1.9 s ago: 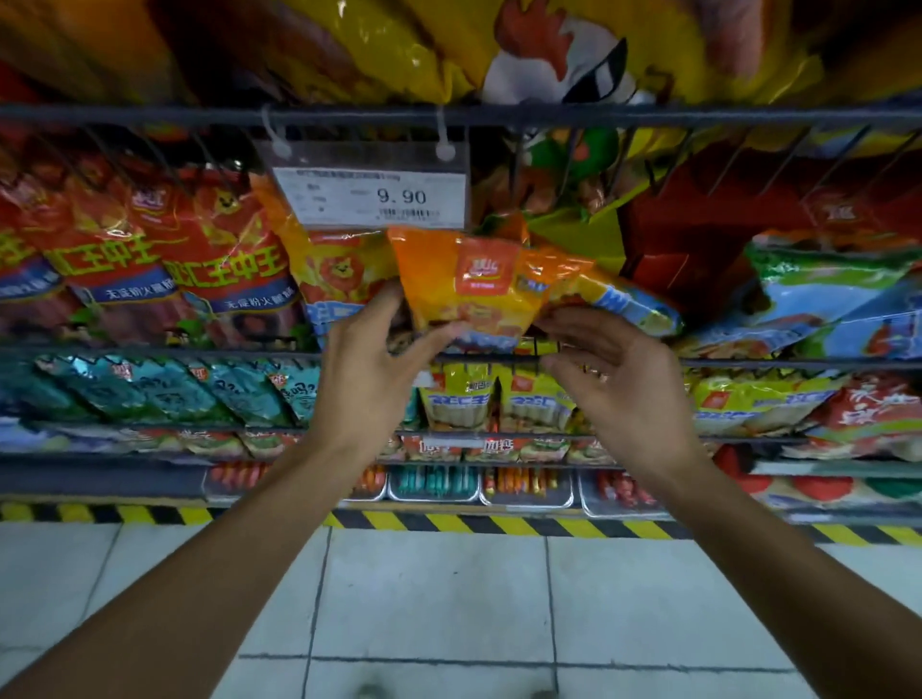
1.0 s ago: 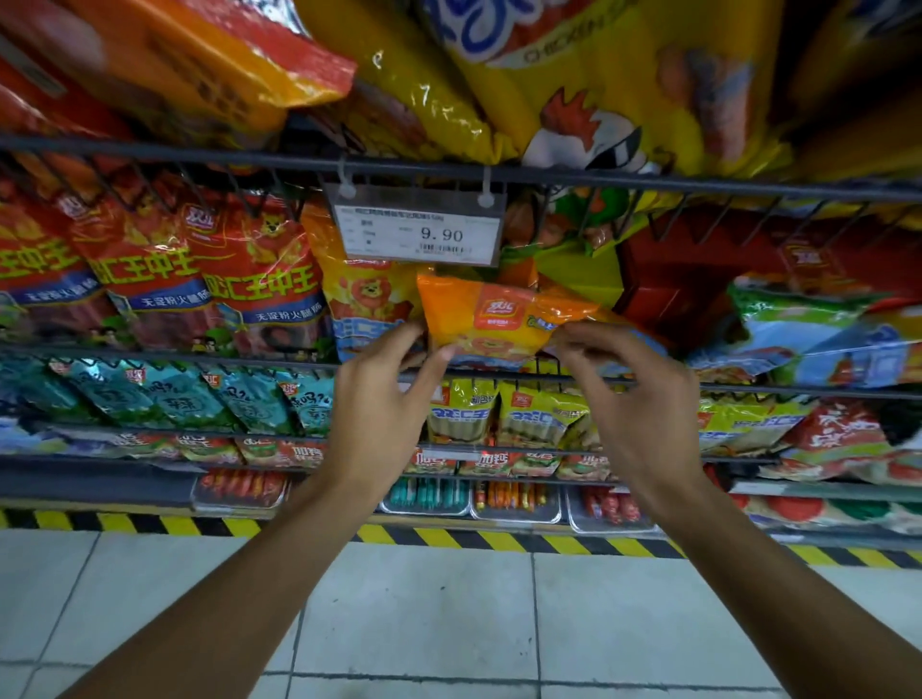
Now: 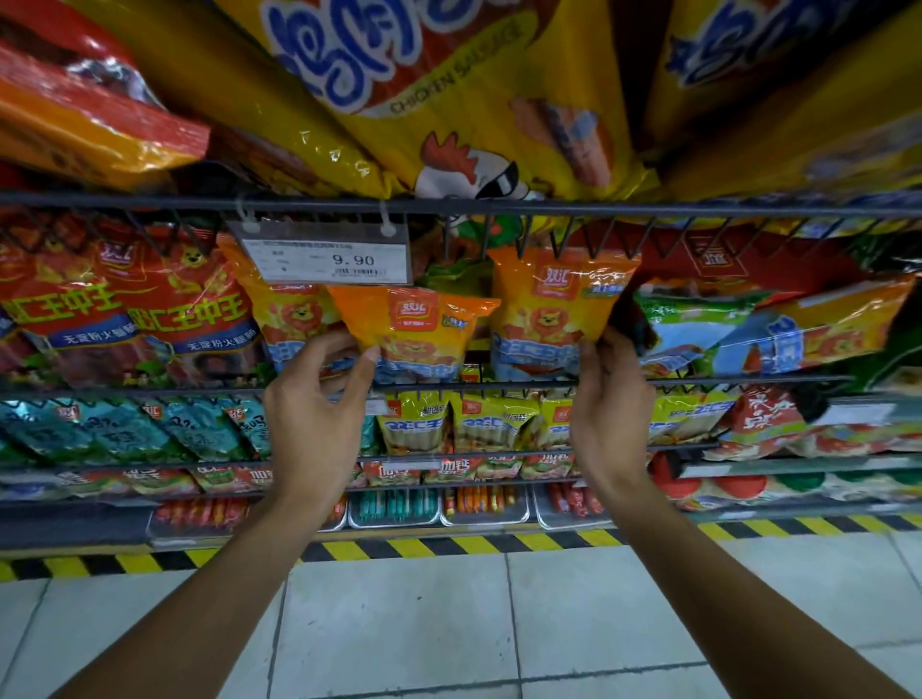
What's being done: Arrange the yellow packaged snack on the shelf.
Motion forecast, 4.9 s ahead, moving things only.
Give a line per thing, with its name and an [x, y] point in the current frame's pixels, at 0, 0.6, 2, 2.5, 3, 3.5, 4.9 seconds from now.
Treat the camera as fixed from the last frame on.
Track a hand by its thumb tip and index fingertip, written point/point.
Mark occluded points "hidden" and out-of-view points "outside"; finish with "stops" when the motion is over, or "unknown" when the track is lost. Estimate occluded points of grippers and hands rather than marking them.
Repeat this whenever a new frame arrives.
orange lion sausage pack: [413, 334] [427, 331] [434, 311] stops
left hand: [374, 355]/[370, 340] [382, 354]/[380, 345] [411, 405]/[404, 328] [516, 408]/[489, 330] [526, 400]/[488, 332] [508, 386]/[499, 308] [638, 411]/[629, 328]
right hand: [590, 348]/[587, 330] [446, 371]/[467, 324] [455, 404]/[460, 329] [562, 398]/[615, 336] [581, 371]/[610, 324] [595, 337]/[599, 319] [694, 380]/[744, 329]

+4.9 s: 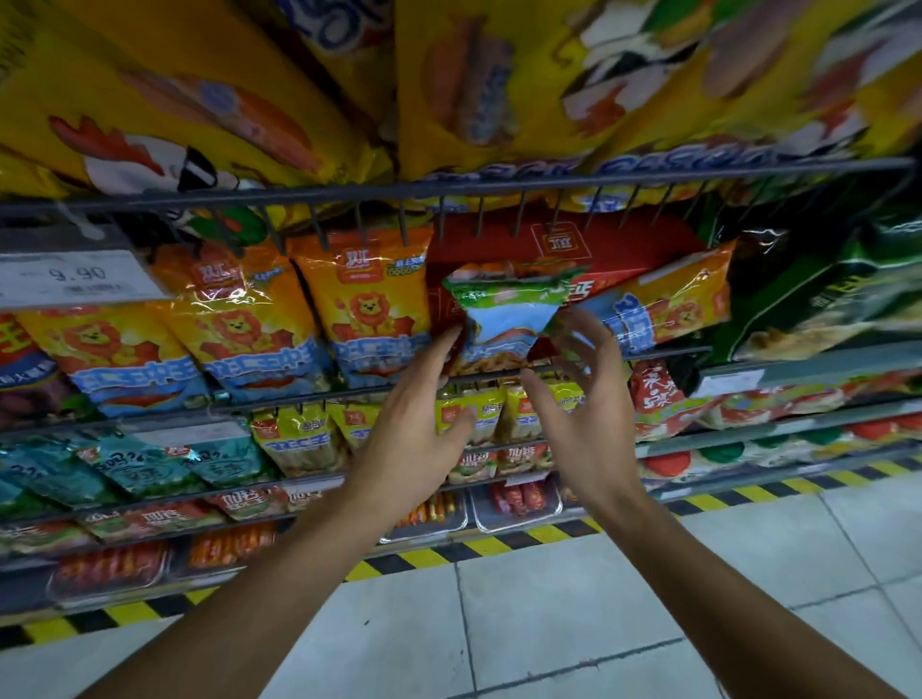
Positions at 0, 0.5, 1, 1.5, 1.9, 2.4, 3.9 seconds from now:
orange lion sausage pack with green and blue back: [507, 317] [516, 317] [605, 397] [579, 551] [414, 612] [563, 626] [577, 376]
left hand: [480, 404]/[459, 320] [478, 405]/[450, 336] [501, 518]/[448, 474] [496, 653]/[461, 550] [366, 580]/[315, 557] [559, 583]/[459, 412] [520, 417]/[491, 355]
right hand: [525, 366]/[568, 310] [526, 325]/[562, 340] [699, 409]/[709, 432] [684, 620]/[647, 590] outside/[619, 676] [521, 608]/[537, 523] [582, 428]/[587, 390]

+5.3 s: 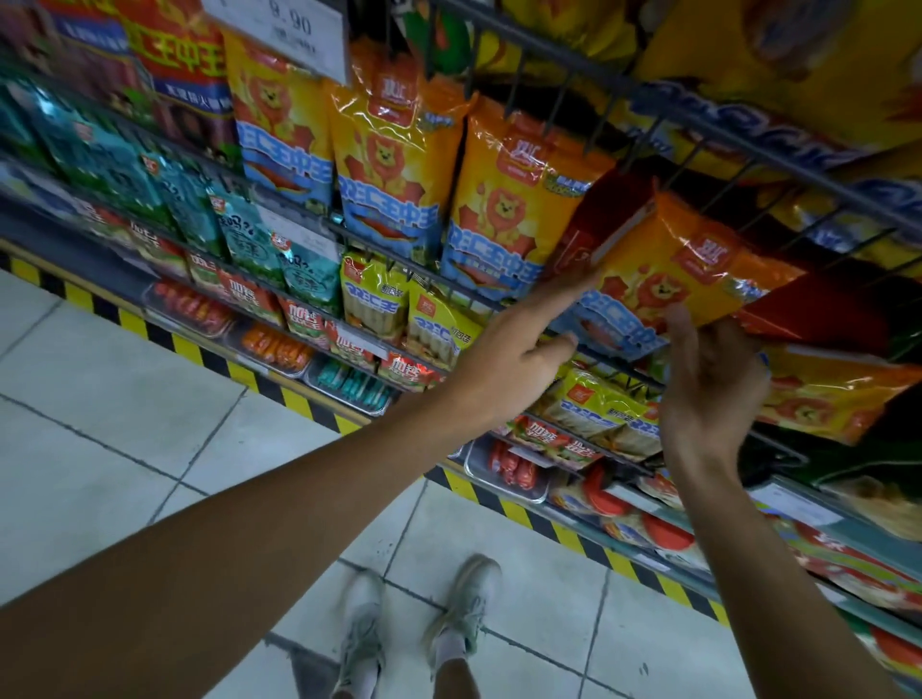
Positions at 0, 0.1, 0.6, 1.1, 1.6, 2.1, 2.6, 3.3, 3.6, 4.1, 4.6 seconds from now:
orange lion sausage pack with green and blue back: [670, 281] [678, 272] [655, 282] [641, 272] [630, 276] stops
orange lion sausage pack: [828, 392] [828, 392] [828, 392] [828, 392] [870, 399] [846, 387] [908, 383] [818, 367] [824, 365] [808, 351] [775, 347]
left hand: [570, 334]/[595, 270] [579, 337]/[613, 273] [570, 349]/[621, 295] [595, 369]/[651, 315] [749, 420]/[803, 337] [746, 382]/[777, 314] [806, 395]/[834, 314] [744, 386]/[729, 337] [751, 381]/[741, 334] [621, 368]/[653, 301] [613, 370]/[648, 300]
right hand: [681, 310]/[674, 353] [693, 297]/[680, 342] [668, 343]/[709, 312] [693, 424]/[745, 386] [781, 432]/[835, 422] [781, 410]/[816, 399] [841, 406]/outside [767, 389]/[788, 368] [779, 394]/[787, 374] [773, 380]/[775, 373] [751, 378]/[766, 375]

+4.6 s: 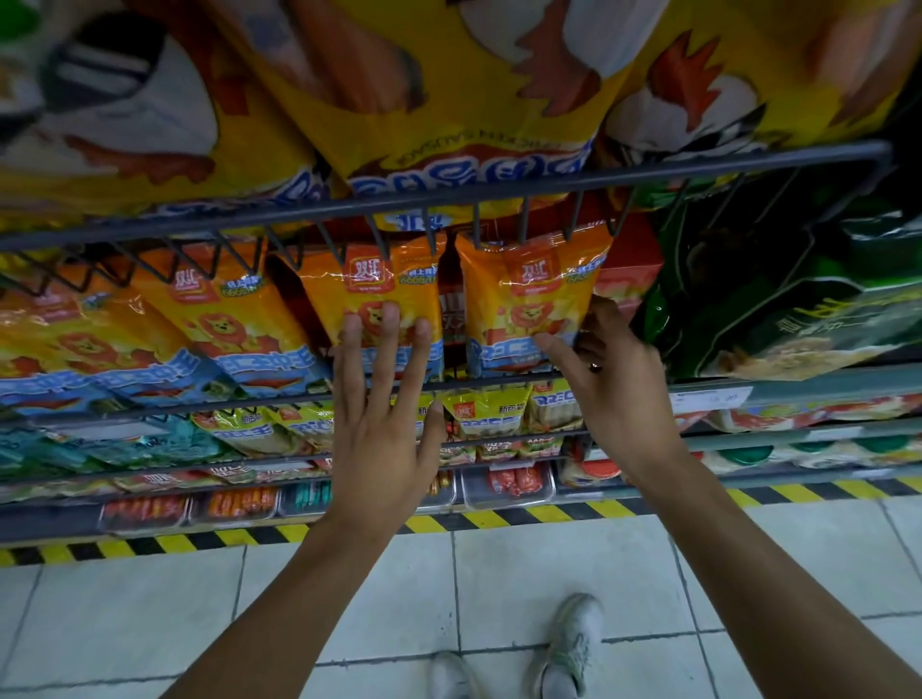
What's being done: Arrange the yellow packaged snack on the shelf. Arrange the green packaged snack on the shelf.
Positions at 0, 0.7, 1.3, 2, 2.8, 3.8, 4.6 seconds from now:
yellow chicken sausage bag: [749, 79] [749, 79] [749, 79] [749, 79] outside hidden hidden
left hand: [435, 394]/[407, 323] [426, 433]/[402, 330] [377, 454]/[364, 349] unknown
right hand: [543, 334]/[570, 316] [542, 395]/[585, 319] [559, 401]/[570, 307] unknown

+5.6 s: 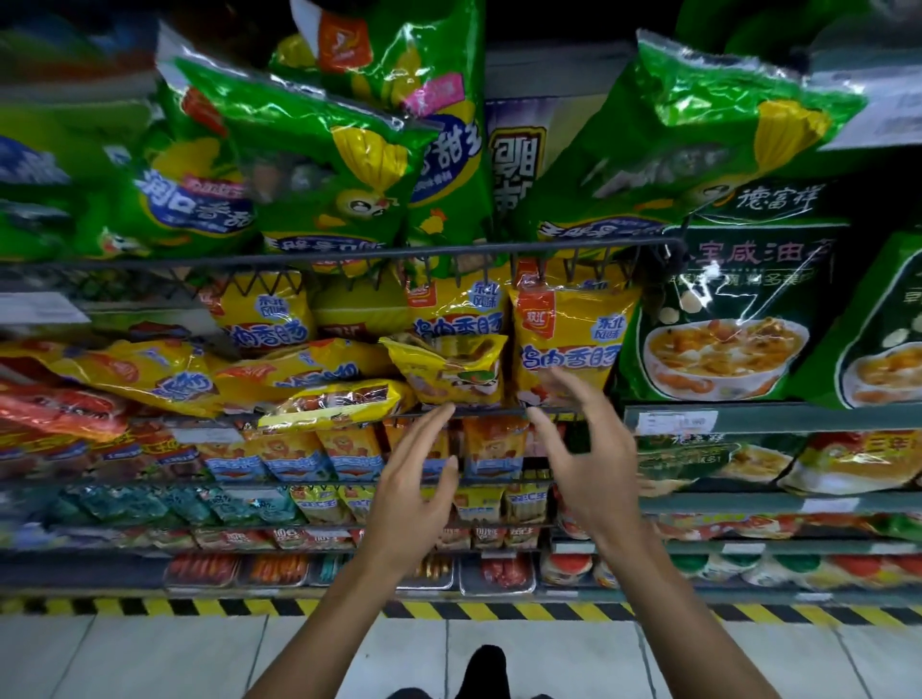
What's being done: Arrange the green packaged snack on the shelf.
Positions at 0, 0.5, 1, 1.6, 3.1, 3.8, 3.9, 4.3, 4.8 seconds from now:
yellow chicken sausage bag: [447, 368] [452, 369] [547, 409] [482, 405] [461, 356] [462, 352] [460, 343] stops
left hand: [457, 456]/[454, 405] [425, 455]/[415, 397] [454, 470]/[438, 427] [487, 445]/[465, 417] [434, 371]/[422, 343] [445, 427]/[433, 362] [453, 423]/[440, 356] [443, 429]/[440, 366] [269, 440]/[256, 401]
right hand: [531, 412]/[552, 362] [459, 380]/[483, 362] [581, 434]/[600, 425] [535, 502]/[508, 504] [473, 368]/[501, 361] [479, 423]/[500, 369] [473, 417]/[495, 361] [482, 419]/[490, 373] [349, 422]/[378, 357]

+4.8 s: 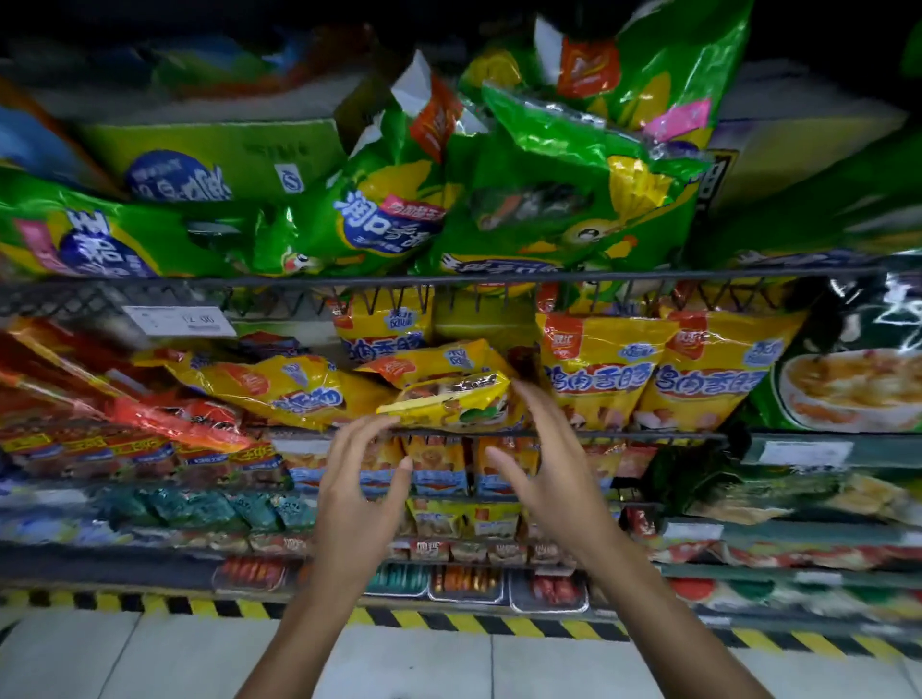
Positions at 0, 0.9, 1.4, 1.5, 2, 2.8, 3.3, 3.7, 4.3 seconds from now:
yellow chicken sausage bag: [449, 399] [449, 399] [449, 399] [449, 399] [450, 403] [427, 397] [470, 428] [516, 442] [577, 444]
yellow chicken sausage bag: [436, 363] [396, 356] [417, 339] [421, 338] [431, 391] stops
left hand: [409, 459]/[403, 421] [358, 409]/[388, 384] [365, 385]/[418, 362] [377, 378]/[421, 351] [378, 400]/[420, 372] [414, 419]/[404, 372] [411, 447]/[405, 414] [423, 474]/[408, 441] [438, 426]/[417, 411]
right hand: [485, 444]/[512, 378] [528, 388]/[499, 342] [494, 352]/[508, 344] [499, 347]/[509, 344] [521, 396]/[520, 365] [461, 481]/[470, 451] [477, 450]/[463, 435] [512, 465]/[525, 452] [553, 455]/[598, 423]

